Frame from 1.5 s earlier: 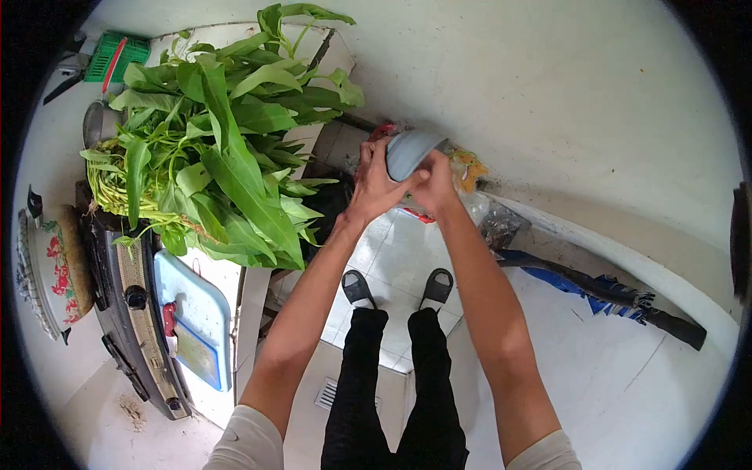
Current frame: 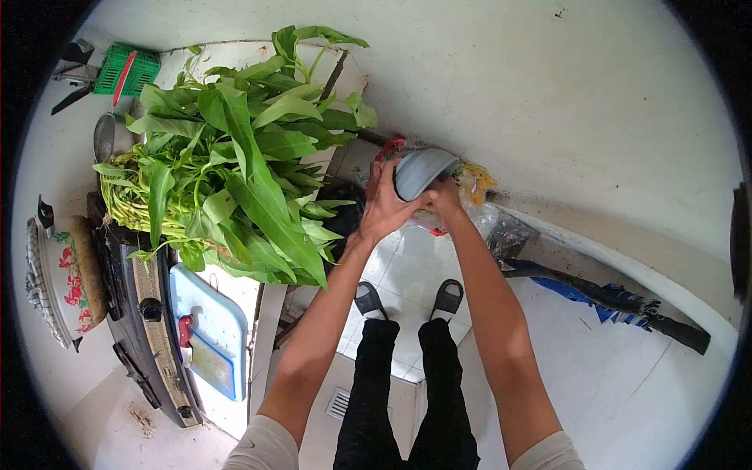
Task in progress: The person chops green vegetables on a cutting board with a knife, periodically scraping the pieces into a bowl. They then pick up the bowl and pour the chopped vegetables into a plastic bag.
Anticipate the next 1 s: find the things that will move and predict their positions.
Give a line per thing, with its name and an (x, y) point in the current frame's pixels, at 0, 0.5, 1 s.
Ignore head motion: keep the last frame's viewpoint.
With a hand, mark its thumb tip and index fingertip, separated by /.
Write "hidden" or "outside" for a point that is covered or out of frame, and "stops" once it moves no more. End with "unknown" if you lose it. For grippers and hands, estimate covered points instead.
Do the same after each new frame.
right hand: (428, 170)/(423, 167) (424, 163)/(417, 154) (427, 159)/(408, 152)

